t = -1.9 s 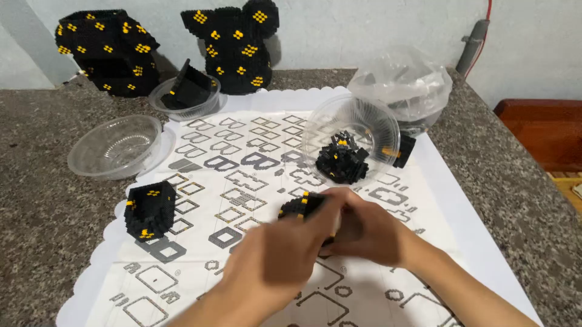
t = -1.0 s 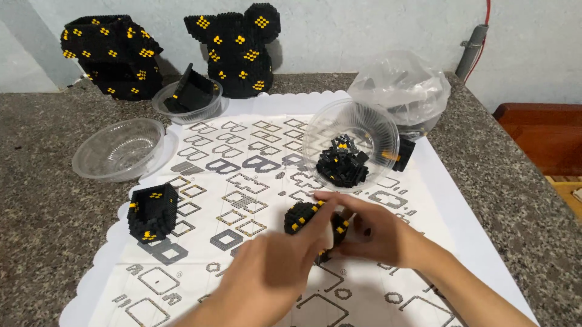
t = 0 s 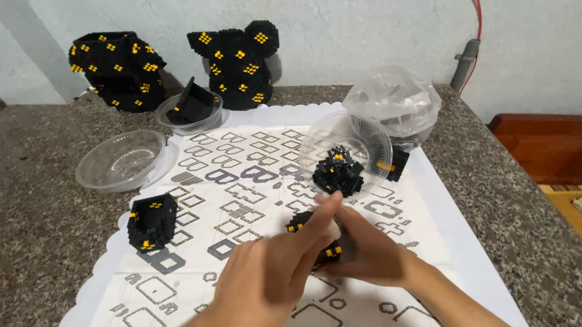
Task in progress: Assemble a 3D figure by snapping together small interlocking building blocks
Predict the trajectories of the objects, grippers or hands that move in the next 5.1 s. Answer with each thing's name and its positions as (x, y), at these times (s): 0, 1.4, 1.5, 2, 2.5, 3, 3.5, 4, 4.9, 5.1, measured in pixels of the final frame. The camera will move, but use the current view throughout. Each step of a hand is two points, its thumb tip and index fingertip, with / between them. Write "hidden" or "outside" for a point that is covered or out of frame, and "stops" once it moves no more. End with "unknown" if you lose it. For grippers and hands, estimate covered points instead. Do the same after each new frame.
black and yellow hollow block assembly: (318, 240) (329, 244) (327, 242) (329, 242) (329, 240) (332, 240) (324, 241) (325, 242) (332, 242) (331, 243)
small white plastic hammer: (333, 231) hidden hidden hidden hidden hidden (287, 214) (289, 217) (329, 225) hidden
left hand: (316, 247)/(337, 195) (310, 253)/(321, 200) (279, 281)/(330, 216) (272, 277)/(326, 213) (299, 282)/(343, 215) (288, 266)/(327, 202) (288, 214)/(295, 180) (282, 225)/(291, 176) (323, 242)/(329, 185) (320, 252)/(332, 196)
right hand: (319, 272)/(318, 201) (321, 278)/(331, 238) (323, 275)/(323, 227) (326, 274)/(325, 222) (327, 272)/(329, 240) (325, 273)/(326, 227) (326, 275)/(326, 222) (325, 277)/(327, 222) (325, 273)/(327, 227) (328, 274)/(321, 227)

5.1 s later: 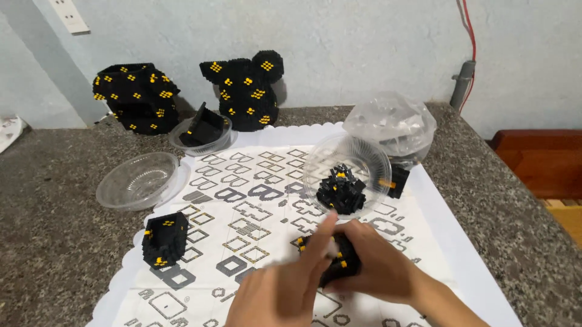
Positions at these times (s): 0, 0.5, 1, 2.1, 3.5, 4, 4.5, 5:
black and yellow hollow block assembly: (335, 257) (331, 258) (327, 257) (329, 233) (317, 244) (316, 244) (278, 225) (252, 211)
left hand: (322, 265)/(332, 211) (302, 275)/(300, 219) (279, 282)/(303, 240) (312, 240)/(320, 207) (312, 251)/(324, 208) (317, 246)/(328, 210) (280, 228)/(294, 207) (249, 198)/(259, 184)
right hand: (332, 287)/(324, 241) (330, 293)/(330, 243) (327, 290)/(329, 238) (324, 269)/(354, 233) (331, 247)/(330, 217) (334, 251)/(332, 213) (329, 203)/(336, 178) (371, 180)/(370, 171)

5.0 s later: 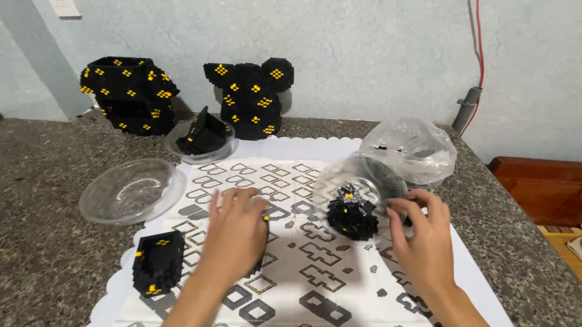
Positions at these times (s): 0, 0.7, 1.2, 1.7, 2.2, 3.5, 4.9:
black and yellow hollow block assembly: (262, 238) (244, 245) stops
clear plastic bowl of loose blocks: (360, 197) (358, 209) stops
left hand: (258, 222)/(269, 206) (332, 263)/(339, 248) (336, 263)/(340, 256) (338, 261)/(343, 249) (318, 257)/(336, 233) (326, 237)/(329, 228) (280, 206)/(280, 200)
right hand: (391, 213)/(391, 202) (375, 225)/(370, 212) (359, 240)/(353, 222) (354, 245)/(346, 231) (359, 229)/(354, 209) (348, 243)/(341, 232) (348, 243)/(341, 228)

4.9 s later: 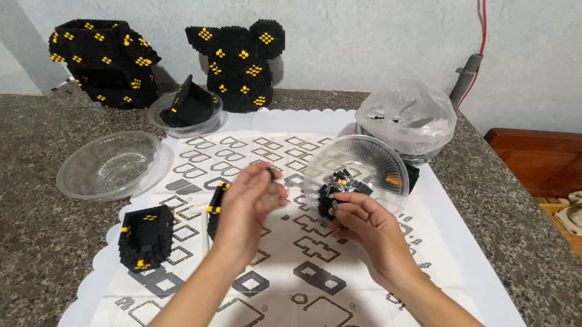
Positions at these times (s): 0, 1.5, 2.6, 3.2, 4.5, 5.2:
small white plastic hammer: (207, 240) (207, 240) (207, 240) (207, 240) (203, 244) (206, 210)
small black block stack: (335, 205) (328, 224) (324, 223) (324, 225) (311, 260) (311, 260)
left hand: (270, 176)/(270, 169) (329, 222)/(327, 212) (320, 224)/(324, 218) (321, 225)/(323, 219) (199, 240)/(207, 223) (195, 226)/(200, 200)
right hand: (341, 212)/(334, 198) (332, 229)/(330, 216) (329, 230)/(322, 218) (329, 235)/(325, 220) (312, 271)/(309, 241) (315, 269)/(308, 244)

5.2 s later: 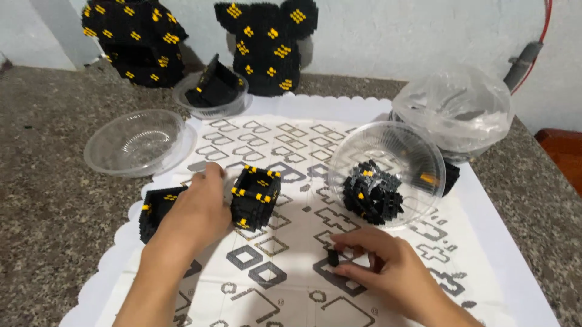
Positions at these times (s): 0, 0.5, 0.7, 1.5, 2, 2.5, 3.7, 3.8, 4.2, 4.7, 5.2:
small white plastic hammer: (227, 195) (331, 236) (329, 234) (337, 253) (344, 241) (339, 252) (339, 245) (341, 252) (336, 249) (342, 244) hidden
small black block stack: (333, 257) (335, 258) (333, 257) (334, 258) (335, 259) (334, 264) (334, 264) (334, 265) (334, 267) (333, 263) (346, 259)
left hand: (216, 211)/(221, 185) (318, 238)/(322, 239) (316, 239)/(317, 238) (333, 259)/(321, 259) (339, 246)/(326, 249) (335, 258)/(323, 259) (345, 244)/(314, 261) (338, 264)/(336, 257) (335, 256)/(321, 258) (340, 248)/(331, 251) (301, 221)/(314, 231)

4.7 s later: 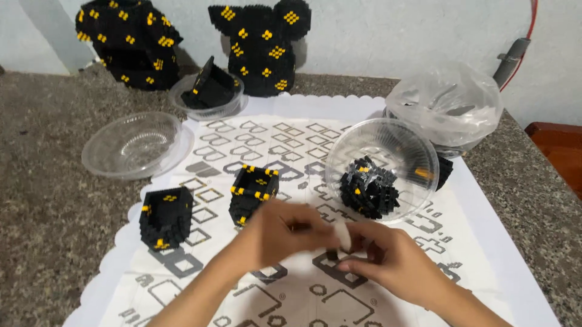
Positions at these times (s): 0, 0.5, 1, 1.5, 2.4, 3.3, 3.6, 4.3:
small white plastic hammer: (339, 236) hidden hidden hidden (259, 239) stops
small black block stack: (332, 256) (344, 251) (353, 243) (351, 244) (348, 247) (363, 246) stops
tiny black block: hidden hidden hidden hidden (262, 159) (358, 238) (359, 244) hidden
left hand: (338, 240)/(329, 243) (299, 216)/(312, 226) (338, 226)/(364, 203) (342, 223)/(360, 204) (262, 162)/(263, 142) (356, 245)/(358, 231) stops
right hand: (338, 267)/(335, 235) (342, 259)/(333, 232) (353, 253)/(346, 241) (347, 253)/(342, 241) (345, 256)/(338, 238) (361, 255)/(356, 242) (366, 248)/(356, 232) (370, 251)/(362, 224)

